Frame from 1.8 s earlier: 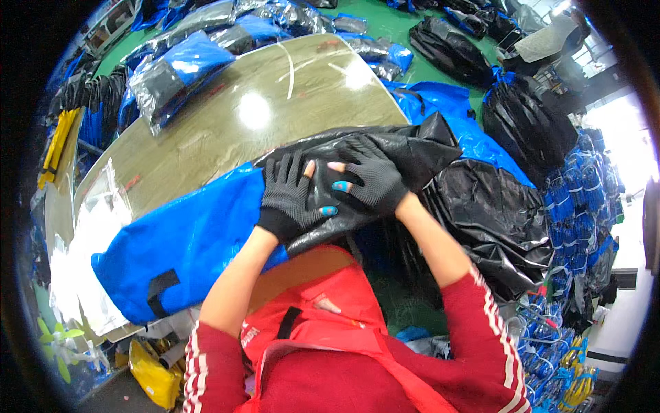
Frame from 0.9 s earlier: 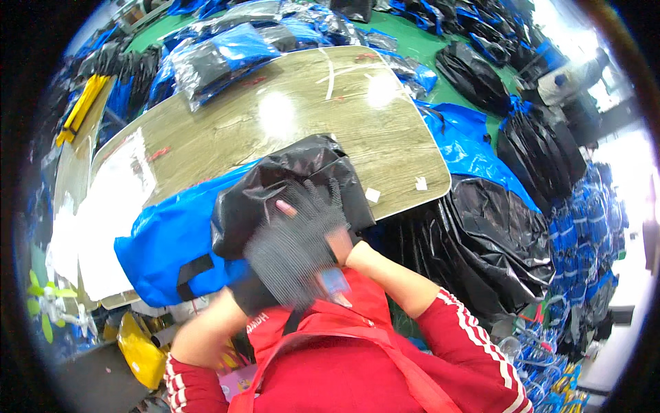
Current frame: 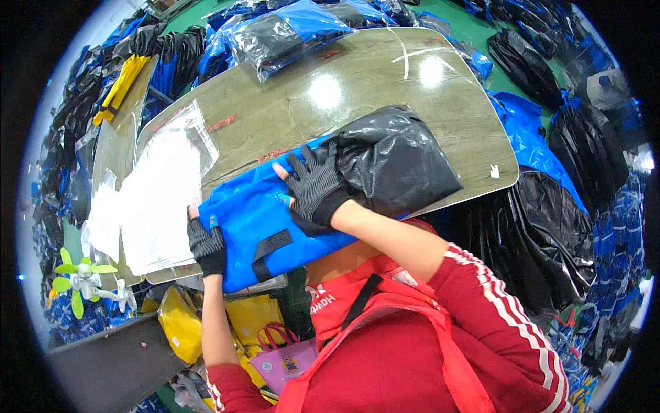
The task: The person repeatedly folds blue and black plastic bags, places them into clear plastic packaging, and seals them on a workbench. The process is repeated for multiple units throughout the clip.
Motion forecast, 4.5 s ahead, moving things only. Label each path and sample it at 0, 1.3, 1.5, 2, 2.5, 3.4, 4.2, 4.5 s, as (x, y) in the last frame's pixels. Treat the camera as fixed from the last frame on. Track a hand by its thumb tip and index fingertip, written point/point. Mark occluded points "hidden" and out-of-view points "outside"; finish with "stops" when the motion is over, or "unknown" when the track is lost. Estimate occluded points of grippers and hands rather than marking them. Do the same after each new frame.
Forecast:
blue and black plastic bag: (320, 196) (389, 170) (388, 177) (424, 141) (395, 166) (416, 217) (340, 250) (340, 255)
clear plastic packaging sleeve: hidden hidden hidden hidden (167, 199) (281, 162) (289, 168) (281, 163)
clear plastic packaging sleeve: hidden hidden hidden hidden hidden (270, 159) (251, 155) (251, 155)
left hand: (211, 221)/(192, 210) (390, 139)/(389, 119) (400, 136)/(409, 119) (365, 173)/(350, 150) (207, 156)/(204, 156) (312, 192)/(306, 187) (298, 223)/(294, 220) (305, 230)/(301, 218)
right hand: (288, 200)/(281, 166) (412, 180)/(414, 143) (416, 181)/(421, 150) (461, 180)/(459, 169) (439, 171)/(434, 161) (457, 200)/(449, 193) (370, 146)/(371, 155) (351, 169)/(351, 174)

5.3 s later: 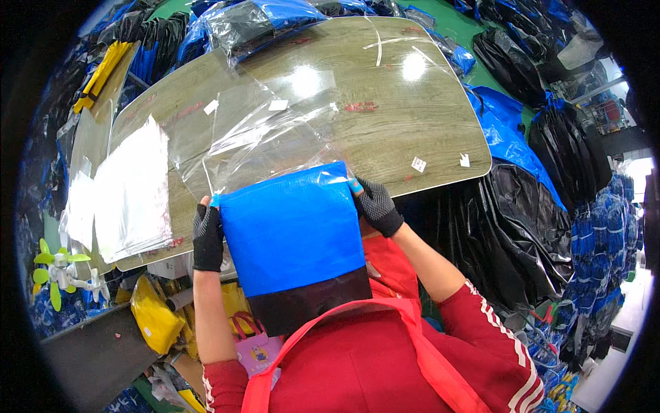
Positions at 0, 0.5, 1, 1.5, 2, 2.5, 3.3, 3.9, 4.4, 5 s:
blue and black plastic bag: (297, 246) (320, 248) (350, 248) (347, 248) (347, 249) (349, 246) (335, 199) (358, 157) (348, 125) (356, 86)
clear plastic packaging sleeve: (273, 139) (309, 165) (341, 139) (338, 164) (332, 173) (345, 199) (328, 180) (358, 157) (347, 116) (354, 56)
left hand: (215, 204)/(212, 196) (290, 252)/(274, 227) (283, 201)/(280, 192) (283, 236)/(286, 228) (289, 228)/(289, 222) (291, 262)/(290, 241) (300, 263)/(301, 262) (315, 185)/(305, 125) (216, 123)/(238, 91) (129, 50)/(128, 30)
right hand: (351, 186)/(346, 187) (367, 219)/(366, 198) (397, 186)/(392, 182) (400, 224)/(390, 213) (397, 212)/(383, 206) (402, 257)/(394, 239) (431, 281)/(407, 204) (403, 203)/(434, 139) (440, 99)/(425, 95) (517, 10)/(520, 1)

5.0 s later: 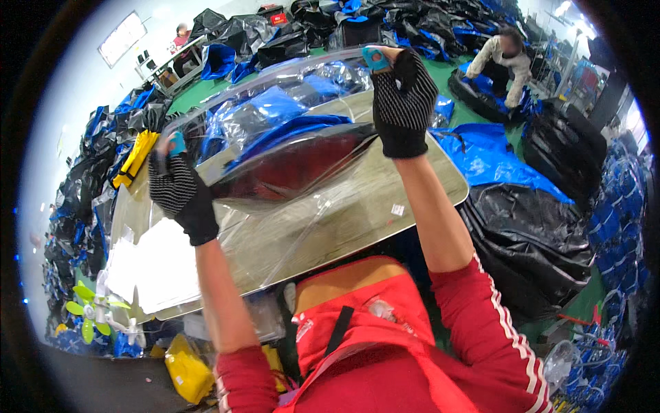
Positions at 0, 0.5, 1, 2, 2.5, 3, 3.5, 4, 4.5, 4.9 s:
blue and black plastic bag: (294, 160) (348, 263) (354, 268) (345, 259) (360, 277) (334, 226) (264, 117) stops
clear plastic packaging sleeve: (289, 145) (338, 235) (345, 249) (345, 254) (357, 273) (334, 217) (263, 118) stops
blue and black plastic bag: (510, 196) (510, 196) (510, 196) (510, 196) (510, 196) (518, 195) (478, 150) (422, 196) (395, 204) (327, 201)
left hand: (181, 149)/(178, 137) (241, 185)/(252, 184) (270, 193)/(280, 196) (255, 235)/(268, 226) (304, 228)/(301, 207) (285, 193)/(287, 187) (270, 153)/(291, 159) (306, 168)/(302, 177) (233, 207)/(235, 196) (188, 253)/(184, 247)
right hand: (367, 65)/(365, 57) (378, 132)/(380, 122) (284, 188)/(282, 185) (382, 184)/(372, 184) (347, 230)/(333, 210) (469, 193)/(473, 196) (461, 207)/(457, 198) (423, 327)/(420, 321) (505, 217)/(518, 216) (485, 164)/(486, 166)

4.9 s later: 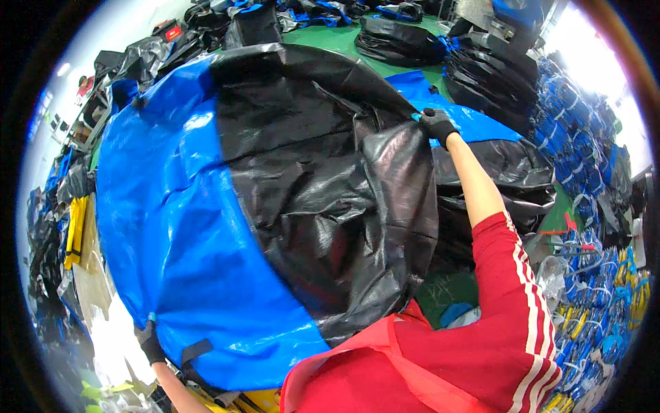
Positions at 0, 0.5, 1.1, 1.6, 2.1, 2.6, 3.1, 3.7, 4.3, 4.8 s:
blue and black plastic bag: (258, 212) (251, 225) (262, 210) (271, 214) (257, 231) (248, 241) (239, 213) (268, 222) (269, 247) (279, 242)
left hand: (153, 313)/(147, 308) (246, 230)/(233, 208) (290, 188)/(279, 167) (323, 199)/(317, 165) (305, 226)/(292, 196) (221, 409)/(219, 406) (253, 272)/(233, 243) (228, 275)/(212, 253) (184, 336)/(171, 326) (192, 337)/(189, 333)
right hand: (413, 114)/(415, 117) (348, 178)/(366, 173) (367, 118)/(375, 102) (389, 163)/(409, 125) (336, 161)/(318, 134) (349, 164)/(338, 135) (258, 106)/(250, 91) (381, 204)/(360, 202) (382, 213)/(363, 216) (325, 175)/(319, 137)

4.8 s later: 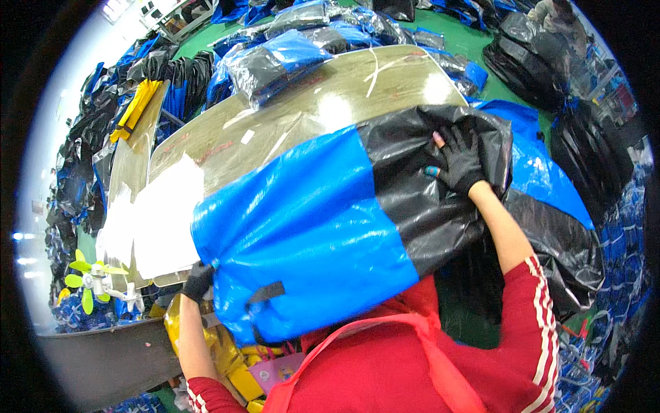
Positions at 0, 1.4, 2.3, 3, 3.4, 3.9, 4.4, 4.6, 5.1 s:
blue and black plastic bag: (356, 212) (387, 191) (348, 216) (353, 199) (357, 194) (361, 195) (379, 190) (374, 193) (324, 194)
left hand: (213, 257)/(211, 250) (428, 191)/(441, 170) (218, 284)/(211, 274) (201, 243)/(200, 248) (344, 195)/(342, 164) (247, 194)/(247, 180) (403, 190)/(392, 154) (426, 190)/(410, 146) (438, 193)/(430, 154)
right hand: (424, 168)/(434, 128) (473, 198)/(470, 185) (432, 143)/(438, 140) (437, 144)/(440, 140) (425, 141)/(436, 134) (405, 181)/(398, 148) (465, 149)/(466, 133) (487, 157)/(493, 146) (380, 209)/(366, 180)

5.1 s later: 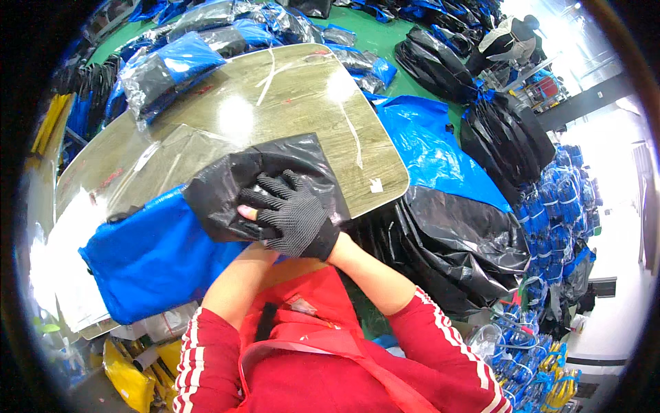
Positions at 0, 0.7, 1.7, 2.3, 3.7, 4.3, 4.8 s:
blue and black plastic bag: (211, 227) (223, 240) (205, 253) (270, 214) (314, 251) (253, 283) (236, 304)
clear plastic packaging sleeve: (170, 165) (170, 165) (170, 165) (170, 165) (187, 191) (183, 190) (159, 226)
left hand: (336, 207)/(325, 166) (252, 239)/(232, 201) (108, 301)/(114, 283) (300, 184)/(291, 160) (208, 218)/(202, 213) (190, 234)/(188, 225) (189, 263)/(184, 258)
right hand: (272, 237)/(252, 209) (265, 185)/(276, 158) (207, 256)/(202, 230) (281, 307)/(269, 278) (370, 258)/(364, 247) (294, 297)/(289, 275) (265, 214)/(264, 216)

